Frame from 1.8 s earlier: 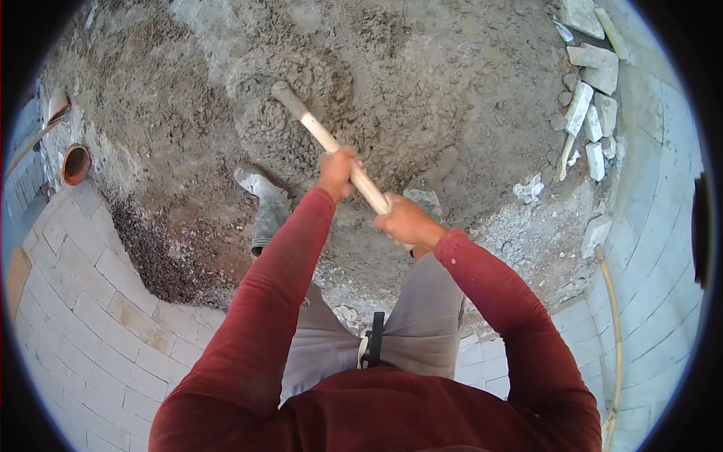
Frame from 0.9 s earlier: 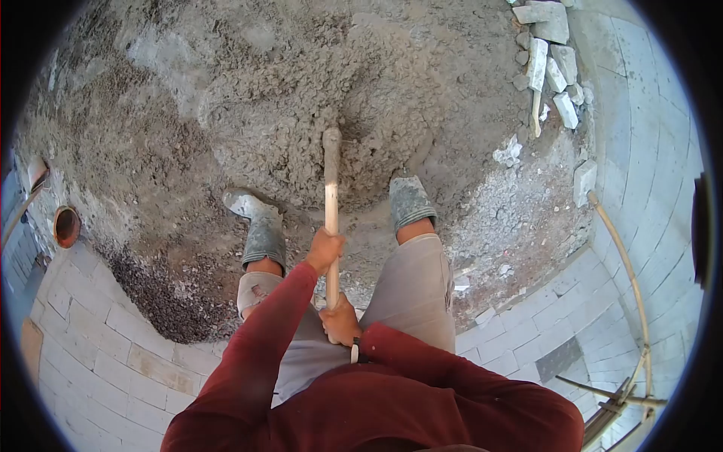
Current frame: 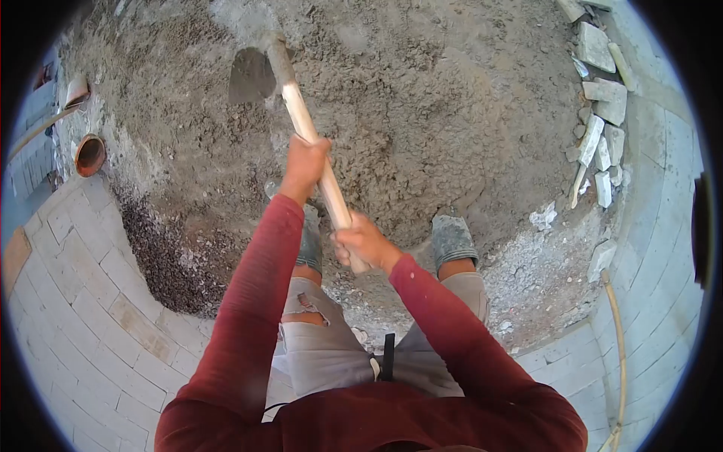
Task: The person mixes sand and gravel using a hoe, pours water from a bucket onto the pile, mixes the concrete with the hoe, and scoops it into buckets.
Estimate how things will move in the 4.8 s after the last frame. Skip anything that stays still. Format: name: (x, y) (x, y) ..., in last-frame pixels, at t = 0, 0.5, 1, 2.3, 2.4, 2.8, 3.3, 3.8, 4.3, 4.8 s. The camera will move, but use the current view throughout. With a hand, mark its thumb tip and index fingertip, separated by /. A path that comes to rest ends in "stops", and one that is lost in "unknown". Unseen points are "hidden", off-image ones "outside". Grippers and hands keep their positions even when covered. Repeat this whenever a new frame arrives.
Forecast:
wooden-handled hoe: (303, 122) (411, 164) (478, 77) (490, 125) (518, 107) (425, 192) (365, 64) (353, 201) (304, 105) (418, 167)
left hand: (330, 141)/(320, 142) (436, 195)/(427, 185) (486, 97)/(482, 102) (496, 164)/(493, 166) (517, 137)/(514, 140) (423, 216)/(419, 219) (377, 79)/(374, 83) (380, 239)/(379, 236) (325, 113)/(324, 118) (445, 211)/(442, 207)
right hand: (335, 239)/(331, 225) (424, 267)/(425, 253) (459, 174)/(478, 166) (456, 245)/(475, 236) (476, 201)/(492, 198) (371, 278)/(383, 277) (389, 158)/(402, 141) (386, 322)/(398, 305) (342, 178)/(350, 164) (432, 304)/(448, 291)

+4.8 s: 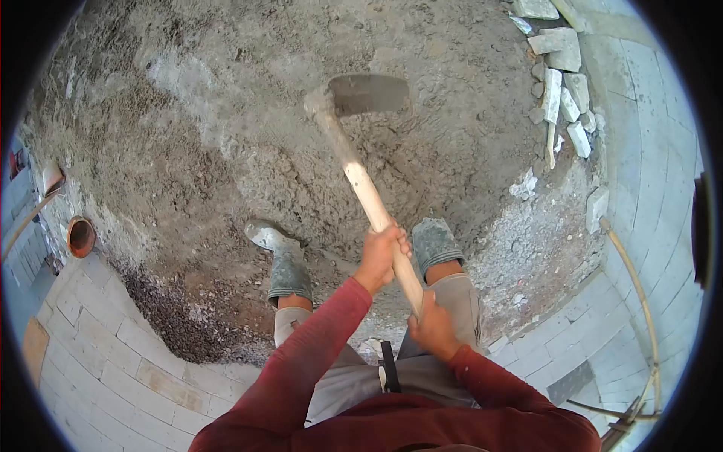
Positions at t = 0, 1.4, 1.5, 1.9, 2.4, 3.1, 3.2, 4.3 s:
wooden-handled hoe: (364, 190) (285, 376) (279, 367) (215, 250) (316, 165) (650, 71) (641, 65) (84, 258)
left hand: (399, 227)/(396, 223) (306, 419)/(305, 422) (313, 413)/(312, 417) (215, 285)/(221, 293) (528, 185)/(527, 199) unknown
right hand: (412, 315)/(425, 299) (563, 315)/(565, 312) (572, 306)/(571, 305) unknown

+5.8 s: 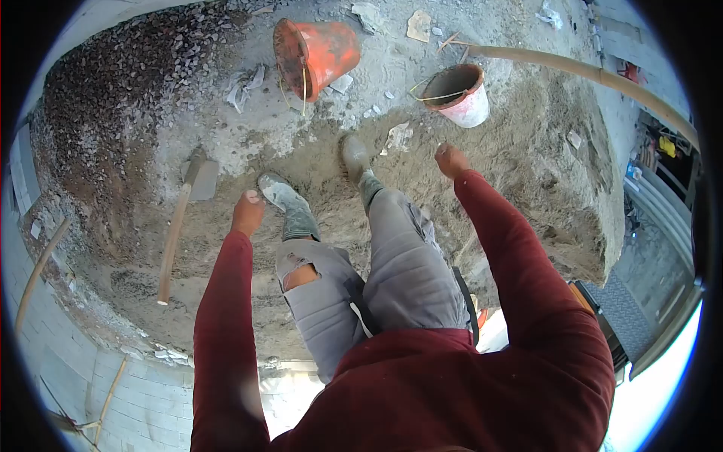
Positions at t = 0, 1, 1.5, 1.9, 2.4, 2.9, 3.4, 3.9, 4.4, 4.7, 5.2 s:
wooden-handled hoe: (177, 224) (177, 224) (177, 224) (177, 224) (183, 228) (163, 224) (141, 300) (160, 327) (118, 377) (107, 388) (106, 331)
orange bucket: (314, 56) (249, 174) (239, 397) (294, 398) (345, 410) (374, 432) (315, 359) (270, 389) (244, 404) (220, 406) (167, 392)
pale pink cement-stained bucket: (458, 95) (416, 96) (209, 309) (239, 372) (311, 390) (334, 383) (304, 357) (266, 391) (227, 405) (192, 408) (140, 390)
left hand: (261, 200)/(253, 190) (258, 186)/(264, 179) (231, 406)/(226, 390) (282, 411)/(282, 411) (342, 424)/(339, 424) (360, 434)/(356, 436) (320, 382)/(316, 382) (282, 411)/(279, 410) (241, 416)/(240, 416) (212, 418)/(211, 418) (156, 402)/(155, 400)
right hand: (440, 153)/(441, 152) (424, 105)/(438, 110) (274, 383)/(266, 376) (212, 279)/(216, 274) (149, 263)/(166, 258) (135, 261)/(137, 261) (143, 348)/(143, 344) (161, 362)/(162, 359) (141, 403)/(140, 400) (132, 413)/(129, 409) (124, 360)/(122, 353)

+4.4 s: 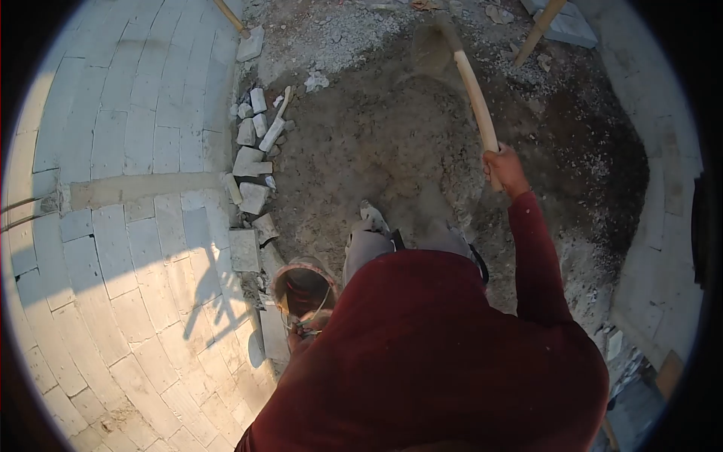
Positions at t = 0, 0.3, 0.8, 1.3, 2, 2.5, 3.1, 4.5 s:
wooden-handled hoe: (472, 88) (457, 30) (436, 61) (420, 106) (425, 112) (425, 115) (427, 117) (427, 131)
orange bucket: (311, 320) (274, 261) (267, 118) (328, 86) (331, 89) (346, 77) stops
pale pink cement-stained bucket: (303, 289) (264, 195) (300, 63) (359, 65) (388, 60) (388, 60) (383, 52) (391, 53)
left hand: (289, 322)/(293, 323) (242, 244)/(246, 245) (254, 89)/(257, 88) (332, 66)/(334, 66) (303, 79)/(303, 78) (359, 75)/(350, 72) (377, 70)/(377, 74) (441, 124)/(438, 125)
right hand: (485, 153)/(485, 154) (450, 77)/(455, 77) (423, 86)/(432, 89) (405, 96)/(405, 101) (411, 101)/(413, 107) (414, 104)/(415, 109) (416, 106)/(417, 112) (422, 113)/(421, 115)

